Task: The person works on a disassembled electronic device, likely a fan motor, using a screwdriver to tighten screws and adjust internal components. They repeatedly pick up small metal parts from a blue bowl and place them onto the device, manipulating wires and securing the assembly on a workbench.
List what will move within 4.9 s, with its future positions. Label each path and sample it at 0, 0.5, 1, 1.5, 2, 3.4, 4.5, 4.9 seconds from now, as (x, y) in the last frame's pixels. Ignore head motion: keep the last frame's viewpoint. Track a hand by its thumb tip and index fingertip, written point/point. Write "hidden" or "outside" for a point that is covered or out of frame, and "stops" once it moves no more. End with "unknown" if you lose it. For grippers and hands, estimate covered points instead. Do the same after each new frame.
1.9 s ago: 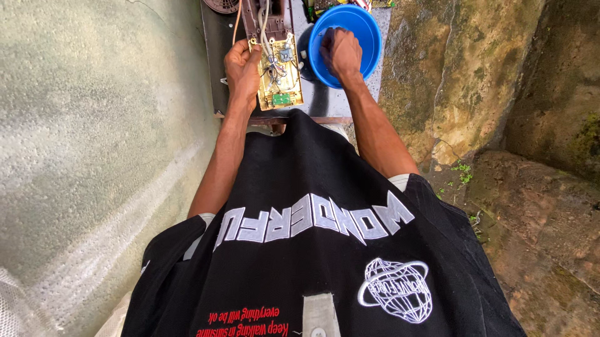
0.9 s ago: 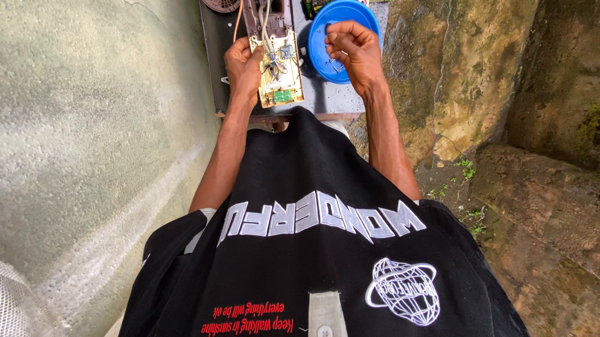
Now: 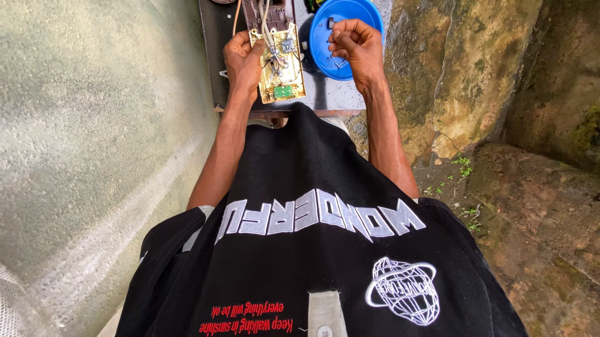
left hand: (261, 41)/(263, 35) (263, 42)/(264, 36) (263, 42)/(264, 36) (263, 43)/(264, 37) (261, 43)/(262, 37) (266, 40)/(263, 26) (270, 32)/(268, 18) (268, 34)/(267, 20)
right hand: (336, 32)/(335, 28) (331, 34)/(327, 29) (333, 34)/(328, 27) (354, 35)/(350, 30) (328, 34)/(326, 29) (284, 28)/(285, 20) outside outside

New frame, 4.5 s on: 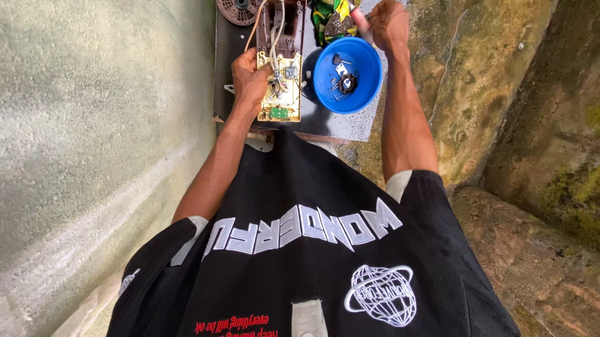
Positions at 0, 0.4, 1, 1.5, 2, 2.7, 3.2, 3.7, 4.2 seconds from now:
red and white screwdriver: (359, 19) (353, 18) (358, 27) (353, 72) (305, 74) (374, 70) (360, 89) (352, 87) (352, 99)
right hand: (374, 14)/(372, 14) (352, 31)/(358, 22) (367, 30)/(373, 21) (343, 51)/(348, 40) (277, 65)/(275, 54) (360, 72)/(368, 63) (351, 79)/(354, 71) (339, 66)/(340, 67) (337, 80)/(339, 75)

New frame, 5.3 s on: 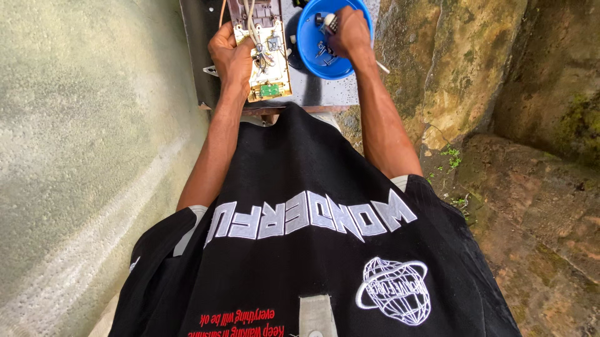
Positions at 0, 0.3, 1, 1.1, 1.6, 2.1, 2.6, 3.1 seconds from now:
red and white screwdriver: (352, 42) (352, 42) (350, 49) (351, 49) (339, 25) (337, 35) (340, 39) (351, 18)
right hand: (332, 36)/(339, 21) (332, 22)/(335, 25) (325, 41)/(325, 36) (327, 40)/(327, 36) (326, 39)/(328, 33) (317, 29)/(325, 12) (316, 20)/(310, 17) (325, 23)/(328, 14)

